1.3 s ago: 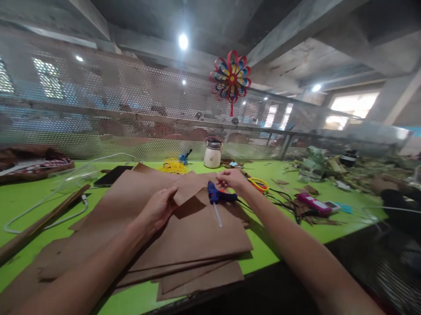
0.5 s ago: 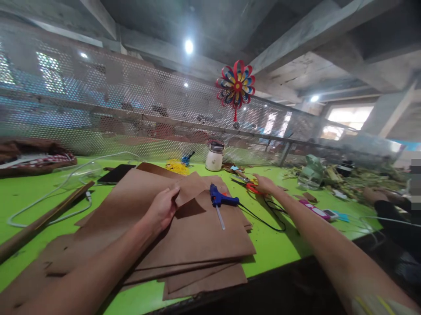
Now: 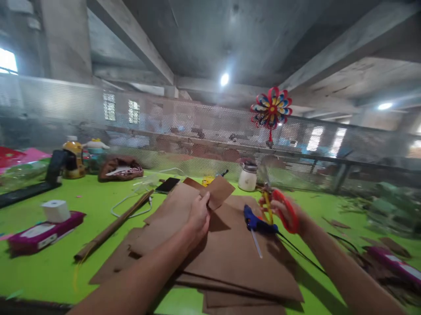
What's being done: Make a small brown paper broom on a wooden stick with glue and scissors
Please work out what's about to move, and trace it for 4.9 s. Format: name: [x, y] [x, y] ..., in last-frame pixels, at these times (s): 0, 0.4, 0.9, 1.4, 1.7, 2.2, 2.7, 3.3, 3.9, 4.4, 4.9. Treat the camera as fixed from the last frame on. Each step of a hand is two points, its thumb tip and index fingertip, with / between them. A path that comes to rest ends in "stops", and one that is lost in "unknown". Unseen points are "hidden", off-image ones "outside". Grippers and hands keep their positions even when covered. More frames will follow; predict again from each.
red and yellow handled scissors: [274, 199] [258, 222] [258, 221] [258, 221] [259, 221] [258, 220] [258, 222] [258, 222] [261, 206] [265, 209] [250, 217]
small brown paper piece: [219, 192] [221, 190] [220, 191] [221, 193] [221, 194] [221, 195] [224, 198] [226, 199] [236, 213] [240, 208] [233, 201]
left hand: [213, 193]/[213, 190] [214, 191]/[216, 187] [214, 191]/[215, 187] [215, 193]/[217, 189] [215, 193]/[217, 189] [215, 193]/[218, 189] [218, 195]/[222, 192] [220, 197]/[223, 193] [237, 217]/[236, 218] [235, 212]/[232, 214] [229, 203]/[230, 199]
right hand: [267, 202]/[265, 193] [241, 212]/[243, 210] [244, 215]/[243, 212] [245, 215]/[245, 213] [245, 214]/[245, 214] [245, 216]/[246, 217] [244, 214]/[247, 218] [244, 214]/[247, 219] [251, 204]/[251, 194] [252, 204]/[256, 197] [239, 215]/[243, 207]

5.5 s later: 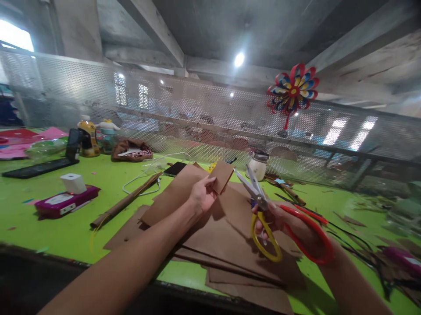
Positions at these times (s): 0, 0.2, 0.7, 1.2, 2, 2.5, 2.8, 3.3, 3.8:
red and yellow handled scissors: [273, 214] [274, 217] [273, 214] [275, 212] [278, 217] [275, 213] [275, 215] [297, 201] [300, 215]
small brown paper piece: [222, 177] [221, 178] [230, 180] [232, 181] [232, 181] [238, 188] [237, 189] [232, 190] [239, 201]
left hand: [216, 180]/[218, 173] [216, 180]/[218, 172] [225, 182]/[227, 174] [228, 182]/[230, 175] [227, 182]/[228, 173] [233, 188]/[236, 180] [233, 188]/[236, 180] [229, 191]/[230, 187] [235, 198]/[233, 198]
right hand: [271, 206]/[256, 213] [271, 205]/[258, 217] [269, 199]/[259, 214] [277, 194]/[254, 207] [272, 197]/[259, 211] [272, 194]/[257, 210] [270, 192]/[256, 209] [289, 197]/[294, 199] [286, 197]/[286, 199]

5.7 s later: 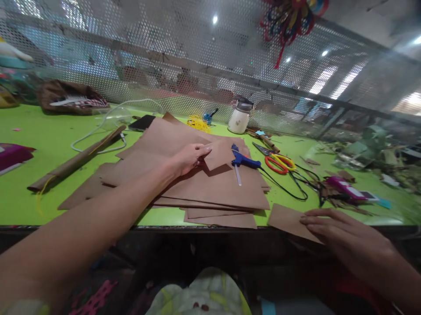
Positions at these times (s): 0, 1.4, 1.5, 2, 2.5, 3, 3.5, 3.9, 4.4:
small brown paper piece: [220, 154] [214, 153] [217, 153] [218, 150] [220, 156] [217, 165] [218, 169] stops
left hand: [213, 149]/[211, 154] [212, 145]/[206, 148] [214, 146]/[207, 148] [210, 138]/[210, 144] [215, 146]/[220, 141] [215, 146]/[216, 155] [221, 156]/[218, 165] [220, 156]/[218, 165] [221, 158]/[215, 165]
right hand: [318, 232]/[305, 231] [222, 139]/[220, 141] [226, 143]/[226, 145] [229, 139]/[231, 148] [225, 145]/[223, 142] [221, 152]/[219, 150] [222, 156]/[218, 155] [227, 154]/[223, 149] [224, 157]/[222, 155]

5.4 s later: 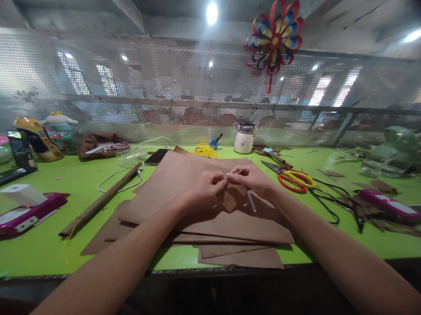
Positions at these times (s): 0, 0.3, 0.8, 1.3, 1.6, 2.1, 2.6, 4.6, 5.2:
right hand: [229, 177]/[229, 180] [228, 180]/[231, 182] [231, 178]/[233, 180] [232, 180]/[231, 179] [232, 180]/[231, 178] [234, 177]/[231, 176] [232, 179]/[233, 178] [228, 177]/[232, 180] [237, 165]/[235, 171]

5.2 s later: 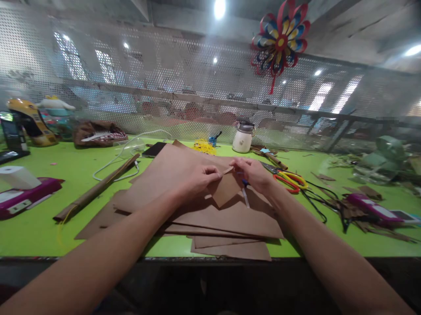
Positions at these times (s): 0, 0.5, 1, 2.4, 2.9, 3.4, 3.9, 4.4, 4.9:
small brown paper piece: [226, 189] [231, 184] [231, 179] [228, 183] [224, 190] [228, 192] [228, 181] [220, 188] [222, 188]
left hand: [225, 176]/[221, 180] [225, 175]/[223, 183] [223, 173]/[220, 178] [221, 175]/[222, 175] [216, 162]/[221, 172] [224, 180]/[221, 181] [220, 174]/[216, 173] [223, 174]/[216, 187] [223, 174]/[220, 184]
right hand: [234, 161]/[232, 168] [233, 166]/[236, 169] [236, 163]/[235, 166] [229, 177]/[221, 169] [226, 176]/[226, 184] [226, 182]/[226, 183] [230, 174]/[227, 171] [225, 178]/[221, 176] [227, 179]/[223, 177]

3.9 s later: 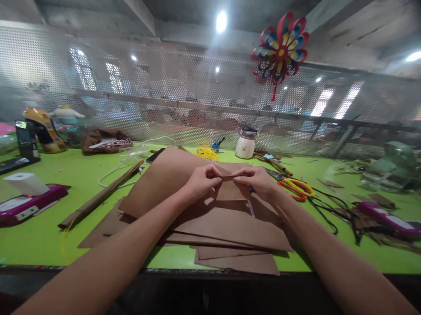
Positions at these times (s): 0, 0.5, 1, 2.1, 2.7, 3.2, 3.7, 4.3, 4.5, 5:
small brown paper piece: [232, 188] [225, 195] [227, 195] [227, 198] [229, 197] [230, 197] [233, 194] [232, 189] [234, 196] [231, 199]
left hand: [224, 181]/[220, 180] [228, 182]/[220, 194] [228, 181]/[224, 191] [227, 186]/[220, 193] [228, 186]/[222, 193] [229, 185]/[222, 192] [228, 187]/[221, 193] [227, 183]/[220, 187] [230, 187]/[226, 191] [231, 186]/[223, 193]
right hand: [234, 181]/[231, 178] [229, 185]/[225, 183] [231, 186]/[228, 184] [229, 184]/[229, 186] [229, 181]/[230, 184] [231, 181]/[231, 183] [235, 176]/[238, 183] [237, 174]/[239, 180] [235, 180]/[236, 182] [231, 183]/[234, 185]

